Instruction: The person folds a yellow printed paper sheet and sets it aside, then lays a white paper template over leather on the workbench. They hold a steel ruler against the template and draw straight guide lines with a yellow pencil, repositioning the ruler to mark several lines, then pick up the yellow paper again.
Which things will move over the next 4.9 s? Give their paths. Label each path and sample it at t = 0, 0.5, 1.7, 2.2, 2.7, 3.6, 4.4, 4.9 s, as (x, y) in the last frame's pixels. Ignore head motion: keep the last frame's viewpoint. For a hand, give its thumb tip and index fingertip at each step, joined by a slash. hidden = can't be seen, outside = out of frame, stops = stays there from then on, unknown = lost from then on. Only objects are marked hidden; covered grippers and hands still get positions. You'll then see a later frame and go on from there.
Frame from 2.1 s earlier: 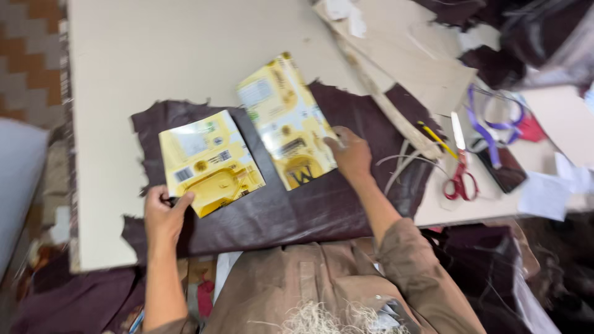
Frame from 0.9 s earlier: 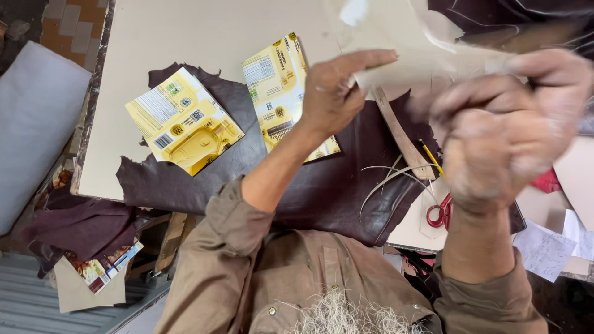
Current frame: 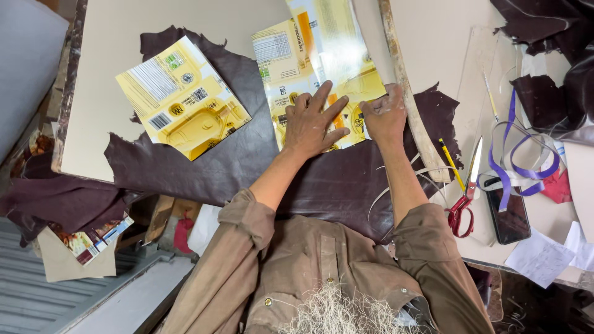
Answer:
yellow printed pattern sheet with plain white back: (183, 97) (183, 97) (183, 97) (183, 97) (183, 97) (183, 97) (87, 98) (342, 192)
long cardboard pattern with yellow print and tan back: (342, 60) (334, 84) (321, 74) (311, 87) (305, 101) (287, 60) (316, 73) (316, 73)
left hand: (347, 133)/(347, 100) (326, 134)/(324, 104) (315, 116)/(313, 80) (306, 124)/(303, 89) (301, 134)/(298, 99) (296, 123)/(291, 80) (342, 153)/(337, 111) (323, 148)/(328, 113)
right hand: (357, 98)/(382, 78) (341, 107)/(354, 96) (331, 83)/(344, 72) (323, 91)/(335, 82) (319, 102)/(330, 90) (312, 94)/(341, 76) (226, 136)/(250, 110) (349, 216)/(358, 192)

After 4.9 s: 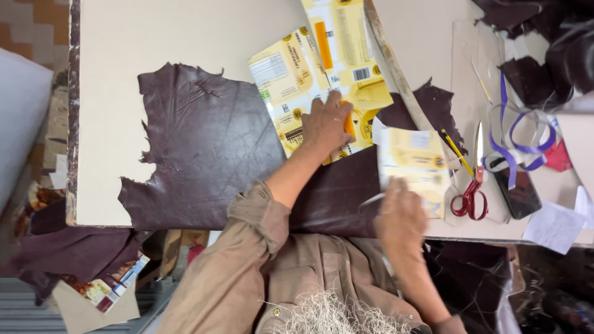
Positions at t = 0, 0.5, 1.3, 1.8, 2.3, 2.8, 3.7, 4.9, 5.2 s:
yellow printed pattern sheet with plain white back: (413, 169) (367, 172) (367, 184) (363, 196) (374, 193) (377, 193) (430, 197) (465, 193) (414, 164)
left hand: (351, 141)/(350, 107) (325, 135)/(329, 104) (350, 140)/(363, 105) (360, 147)/(372, 113) (366, 145)/(379, 111) (368, 146)/(379, 109) (381, 181)/(377, 167) (348, 199)/(347, 173) (333, 178)/(299, 133)
right hand: (393, 201)/(398, 176) (362, 184)/(416, 164) (382, 201)/(387, 196) (377, 213)/(383, 212) (386, 215)/(392, 216) (387, 212)/(394, 213) (414, 218)/(435, 211) (451, 194)/(448, 192) (406, 190)/(406, 170)

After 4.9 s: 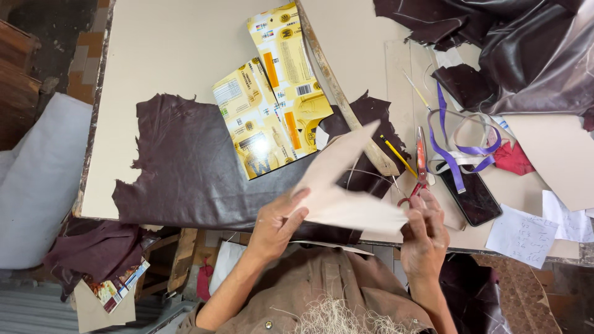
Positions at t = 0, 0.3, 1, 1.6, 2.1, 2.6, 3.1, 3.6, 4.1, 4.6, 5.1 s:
yellow printed pattern sheet with plain white back: (343, 190) (301, 166) (444, 153) (444, 153) (444, 153) (444, 153) (444, 153) (444, 153) (444, 153) (512, 124) outside
yellow printed template with tan-bordered white back: (253, 119) (253, 119) (260, 122) (266, 123) (173, 172) (220, 172) (230, 179) (223, 171) (230, 167) stops
long cardboard pattern with yellow print and tan back: (291, 77) (291, 77) (291, 77) (302, 75) (310, 110) (316, 136) (321, 156) (313, 152) stops
left hand: (306, 212)/(306, 189) (288, 191)/(267, 155) (299, 186)/(268, 138) (243, 165)/(246, 150) (141, 116)/(137, 105) (259, 105)/(248, 102) (268, 171)/(264, 153) (282, 182)/(277, 149) (276, 178)/(271, 149) (294, 206)/(295, 196) (325, 208)/(330, 200)
right hand: (414, 212)/(415, 211) (374, 209)/(379, 191) (431, 174)/(474, 157) (358, 124)/(378, 94) unknown

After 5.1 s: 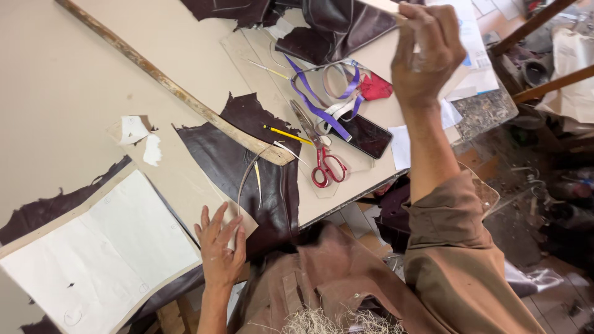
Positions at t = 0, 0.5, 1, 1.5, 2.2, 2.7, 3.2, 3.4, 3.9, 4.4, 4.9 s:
yellow printed pattern sheet with plain white back: (385, 7) (238, 30) stops
steel ruler: hidden hidden hidden hidden hidden hidden (222, 211) (219, 202) (225, 198) (226, 207) (232, 204)
purple and white measuring tape: (325, 91) (332, 93) (325, 96) (317, 98) (328, 110) stops
left hand: (241, 228)/(241, 218) (223, 268)/(221, 258) (221, 265)/(222, 257) (218, 247)/(217, 243) (223, 251)/(222, 246) (195, 275)/(194, 269) (182, 266)/(162, 263) (196, 262)/(174, 257) (204, 256)/(172, 240) (211, 262)/(179, 245) (212, 261)/(178, 242)
right hand: (403, 7)/(400, 6) (368, 69)/(367, 66) (344, 89)/(340, 71) (337, 93)/(346, 84) (366, 67)/(368, 65) (308, 234)/(307, 231) (257, 180)/(260, 178) (245, 178)/(249, 176) (246, 175)/(252, 171) (249, 183)/(254, 179) (252, 181)/(259, 177)

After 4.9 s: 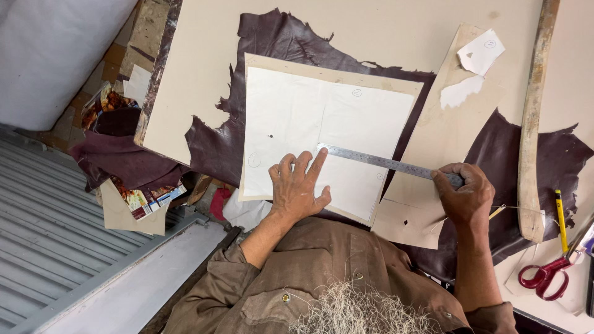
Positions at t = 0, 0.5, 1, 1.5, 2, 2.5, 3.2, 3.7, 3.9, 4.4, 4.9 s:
long cardboard pattern with yellow print and tan back: (438, 137) (438, 137) (438, 137) (438, 137) (442, 141) (439, 140) (431, 148) (426, 166) (426, 166) (418, 170) (418, 170)
steel ruler: (388, 164) (386, 161) (386, 160) (385, 158) (385, 154) (387, 152) (388, 150) stops
left hand: (325, 189)/(323, 150) (325, 186)/(323, 149) (331, 186)/(350, 152) (336, 186)/(350, 150) (339, 186)/(353, 149) (357, 191)/(356, 146) (358, 192)/(357, 144) (359, 196)/(359, 146) (362, 202)/(360, 146) stops
right hand: (435, 173)/(442, 174) (435, 170)/(441, 171) (432, 170)/(439, 169) (432, 178)/(457, 172) (391, 210)/(407, 194) (392, 206)/(407, 189) (389, 220)/(403, 202) (385, 236)/(399, 219) (386, 237)/(400, 220) (461, 195)/(469, 183) (447, 178)/(454, 164)

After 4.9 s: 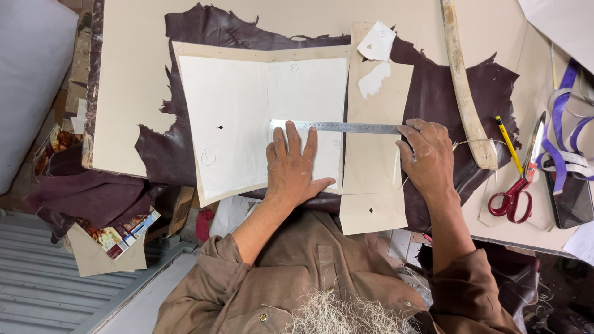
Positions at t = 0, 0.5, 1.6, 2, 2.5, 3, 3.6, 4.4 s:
steel ruler: (341, 127) (342, 129) (331, 120) (331, 121) (331, 122) (326, 123) (329, 123) (329, 130)
left hand: (330, 183)/(311, 129) (331, 183)/(311, 129) (319, 159)/(305, 121) (315, 155)/(301, 120) (315, 156)/(301, 121) (313, 157)/(300, 126) (306, 153)/(296, 127) (300, 155)/(290, 130)
right hand: (400, 143)/(402, 128) (386, 154)/(388, 140) (352, 147)/(364, 114) (346, 152)/(364, 116) (342, 160)/(355, 129) (379, 134)/(381, 123) (379, 129)/(383, 120) (383, 136)/(381, 132)

